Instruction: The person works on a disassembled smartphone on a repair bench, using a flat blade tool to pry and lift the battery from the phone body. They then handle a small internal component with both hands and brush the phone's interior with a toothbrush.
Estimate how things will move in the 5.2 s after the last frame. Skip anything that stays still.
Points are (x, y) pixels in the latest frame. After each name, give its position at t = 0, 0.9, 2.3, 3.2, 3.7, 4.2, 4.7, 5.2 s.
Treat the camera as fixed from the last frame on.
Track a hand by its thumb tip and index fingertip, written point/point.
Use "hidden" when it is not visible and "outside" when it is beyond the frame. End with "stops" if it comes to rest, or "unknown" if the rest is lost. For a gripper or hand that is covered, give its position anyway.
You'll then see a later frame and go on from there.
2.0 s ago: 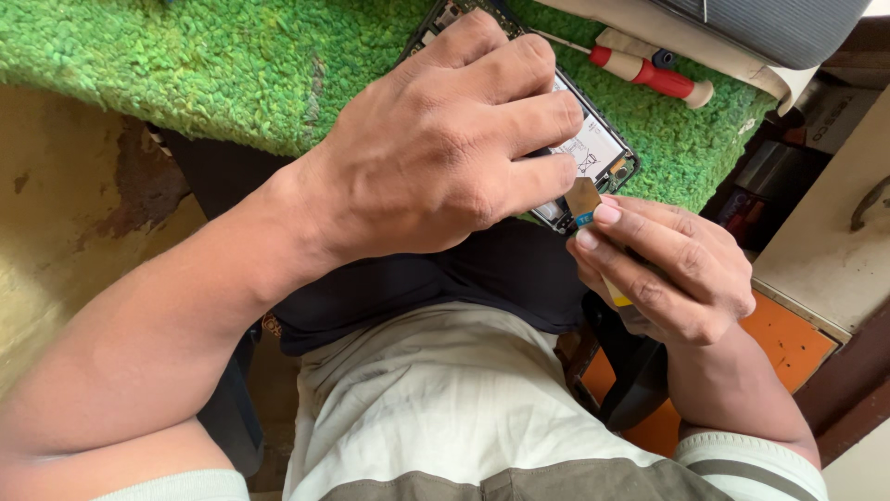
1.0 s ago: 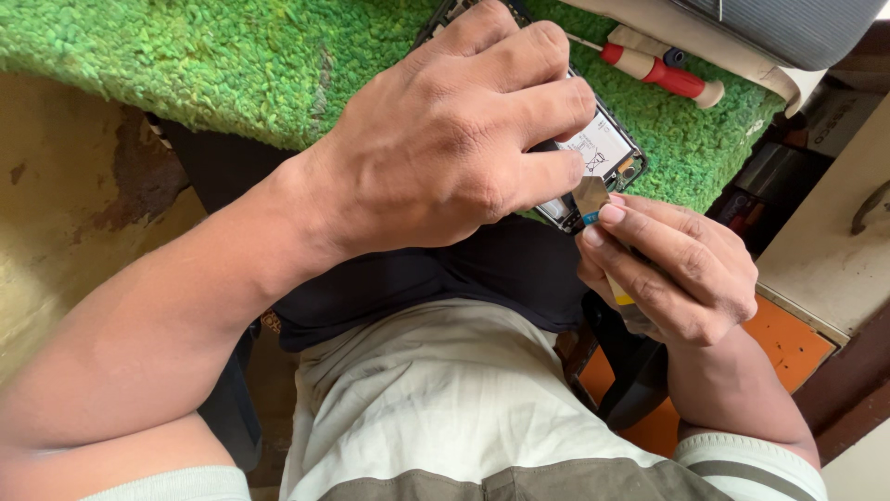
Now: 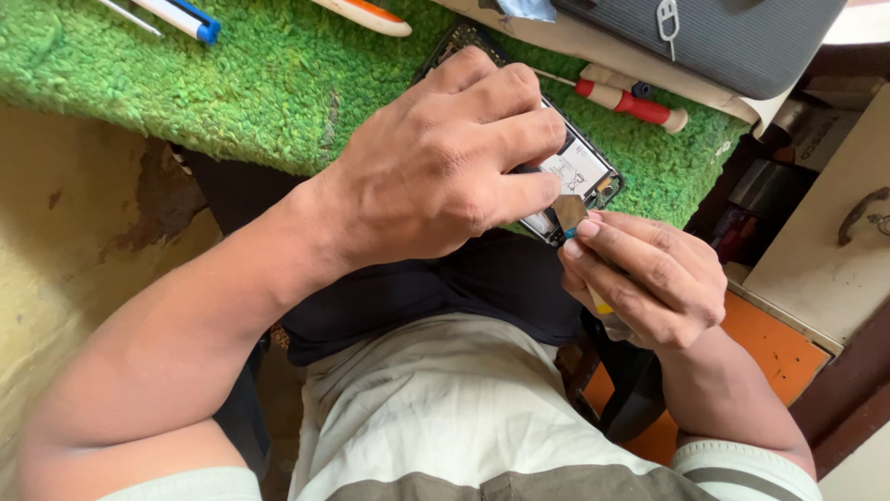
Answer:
flat metal pry blade with blue and yellow label: (590, 271) (622, 292) (616, 288) (609, 281) (608, 280) (604, 279) (607, 281) (610, 283)
black flex ribbon cable: hidden (584, 217) (597, 219) (574, 209) stops
left hand: (516, 188)/(523, 178) (546, 211)/(579, 202) (592, 231)/(596, 213) (569, 214)/(562, 191) (567, 219)/(573, 193) (566, 216)/(564, 191) (574, 213)/(567, 190) (572, 212)/(567, 190)
right hand: (576, 235)/(573, 241) (598, 259)/(607, 262) (590, 283)/(607, 267) (598, 257)/(601, 261) stops

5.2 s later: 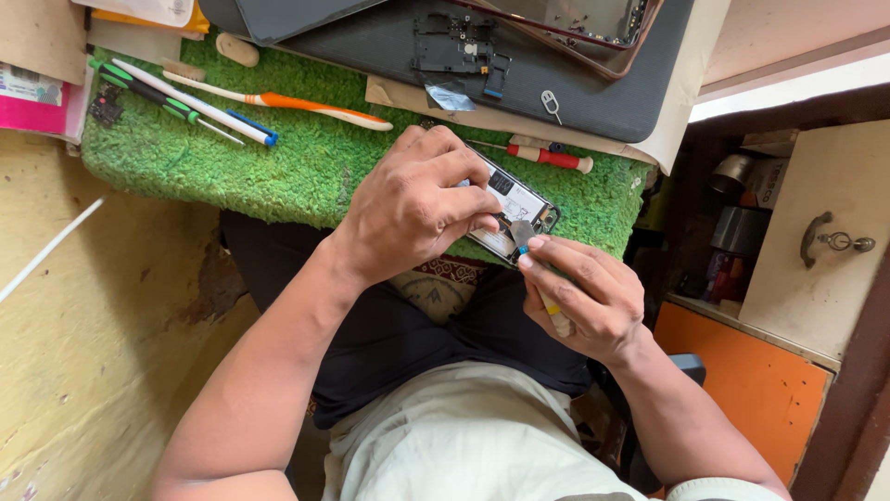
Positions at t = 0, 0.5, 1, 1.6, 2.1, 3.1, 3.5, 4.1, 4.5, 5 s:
flat metal pry blade with blue and yellow label: (541, 280) (556, 276) (613, 246) (604, 253) (600, 253) (591, 209) (584, 211) (590, 214) (603, 258) (587, 259)
black flex ribbon cable: (498, 220) (491, 220) (492, 217) (458, 109) (394, 40) (395, 66) stops
left hand: (494, 222)/(485, 205) (487, 232)/(497, 191) (480, 221)/(486, 194) (442, 117)/(429, 109) (377, 65)/(370, 55) (491, 270)/(523, 174) (479, 272)/(517, 177) (476, 269)/(511, 174) (486, 270)/(517, 225) (490, 268)/(519, 232)
right hand: (532, 265)/(524, 259) (541, 267)/(540, 255) (594, 245)/(606, 226) (586, 256)/(594, 235) (581, 255)/(590, 234) (575, 224)/(588, 198) (569, 209)/(570, 189) (580, 229)/(588, 185) (591, 249)/(567, 212) (570, 273)/(540, 242)

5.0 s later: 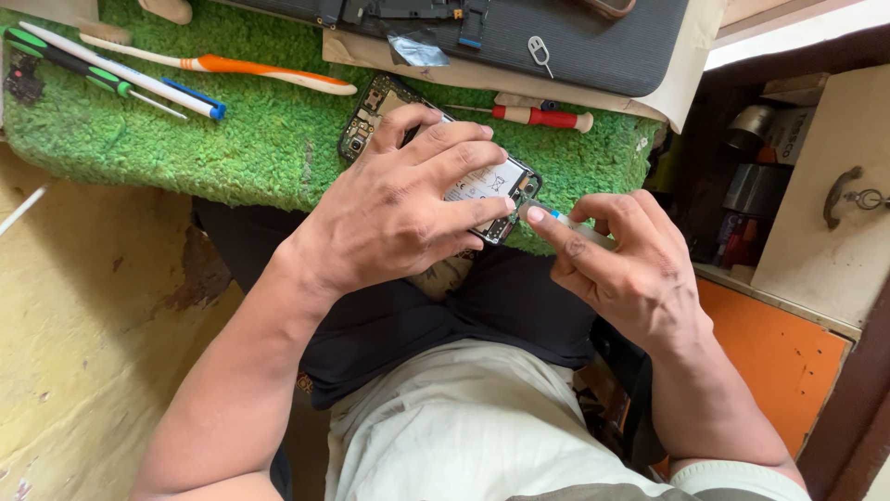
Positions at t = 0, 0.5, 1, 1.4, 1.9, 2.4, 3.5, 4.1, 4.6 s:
flat metal pry blade with blue and yellow label: (584, 234) (577, 236) (577, 234) (588, 235) (589, 231) (586, 227) (584, 226) (596, 216) (596, 232)
left hand: (475, 248)/(506, 207) (473, 244)/(511, 209) (495, 255)/(514, 180) (517, 223)/(521, 187) (504, 222)/(513, 169) (501, 225)/(513, 175) (508, 206)/(510, 170) (519, 191)/(516, 164) (513, 197)/(518, 178)
right hand: (566, 249)/(531, 217) (559, 241)/(527, 210) (561, 234)/(534, 206) (572, 229)/(553, 199) (576, 225)/(553, 199) (570, 225)/(547, 193) (570, 220)/(544, 192) (577, 210)/(564, 180) (580, 225)/(566, 212)

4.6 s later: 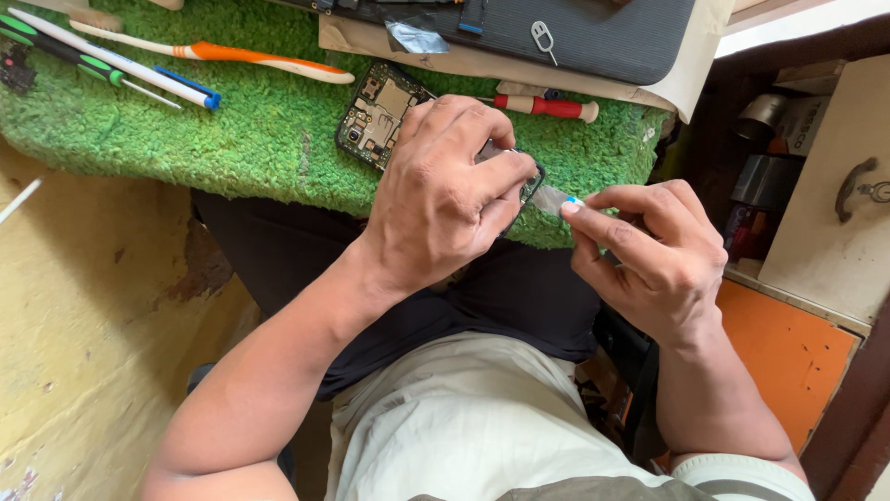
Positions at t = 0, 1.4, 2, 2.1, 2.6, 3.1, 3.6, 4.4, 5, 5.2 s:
opened smartphone body: (441, 149) (436, 150) (436, 149) (437, 148) (438, 150) (437, 149) (439, 148) (442, 182) stops
flat metal pry blade with blue and yellow label: (601, 227) (586, 235) (589, 233) (589, 232) (592, 230) (594, 233) (595, 235) (570, 245) (564, 243) (560, 242)
left hand: (515, 191)/(521, 172) (505, 209)/(521, 170) (508, 209)/(521, 186) (501, 213)/(517, 192) (505, 205)/(514, 182) (510, 188)/(509, 166) (473, 261)/(515, 171) (522, 228)/(509, 134) stops
right hand: (584, 219)/(570, 207) (562, 228)/(554, 213) (565, 227)/(556, 211) (566, 225)/(557, 209) (574, 224)/(565, 207) (576, 220)/(570, 206) (577, 226)/(570, 202) (555, 231)/(549, 201) (549, 229)/(544, 191) (546, 229)/(541, 189)

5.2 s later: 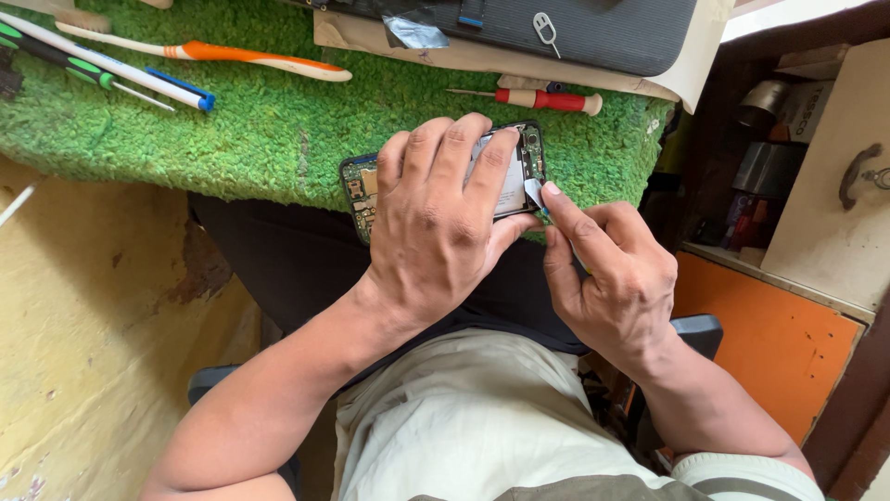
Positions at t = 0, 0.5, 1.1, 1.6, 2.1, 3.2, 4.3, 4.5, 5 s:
flat metal pry blade with blue and yellow label: (567, 239) (564, 238) (565, 235) (603, 206) (608, 160) (586, 134) (612, 144) (624, 149) (627, 194)
small green circuit board: (534, 156) (534, 156) (534, 156) (534, 156) (534, 156) (535, 164) (558, 174) (569, 179) (532, 196)
left hand: (529, 224)/(510, 130) (528, 227)/(507, 130) (530, 229)/(509, 131) (532, 227)/(517, 131) (531, 227)/(522, 130) (513, 234)/(512, 130) (506, 237)/(510, 136) (509, 234)/(515, 131) (518, 196)/(518, 183)
right hand: (552, 227)/(547, 187) (547, 231)/(554, 188) (542, 226)/(567, 196) (593, 204)/(629, 170) (566, 185)/(576, 133) (536, 185)/(537, 132) (571, 162)/(576, 150) (578, 165)/(592, 158) (554, 186)/(571, 184)

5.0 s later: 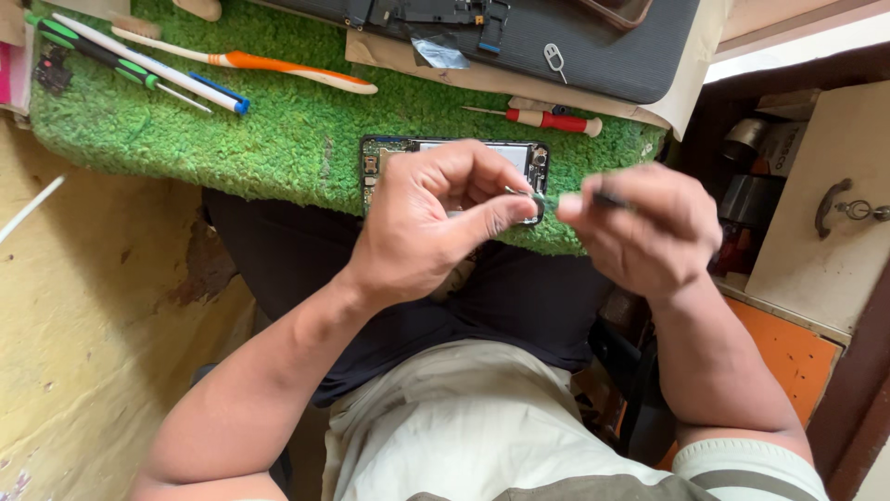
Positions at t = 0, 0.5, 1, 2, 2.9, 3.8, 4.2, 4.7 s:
flat metal pry blade with blue and yellow label: (626, 206) (565, 143) stops
small green circuit board: (542, 202) (513, 149) (538, 180) (547, 187) (546, 186) (539, 193) (540, 185) (540, 195)
metal SIM ejector pin: (555, 60) (555, 60) (561, 70) (570, 218) (561, 215) (553, 219) (550, 207) (557, 211)
left hand: (529, 203)/(529, 192) (494, 163)/(493, 146) (515, 190)/(513, 175) (523, 206)/(528, 184) stops
right hand: (559, 197)/(576, 194) (566, 111)/(570, 72) (592, 90)/(576, 75) (566, 214)/(590, 209) (556, 212)/(578, 207) (547, 219)/(577, 217) (547, 219)/(571, 205) (562, 209)/(580, 207)

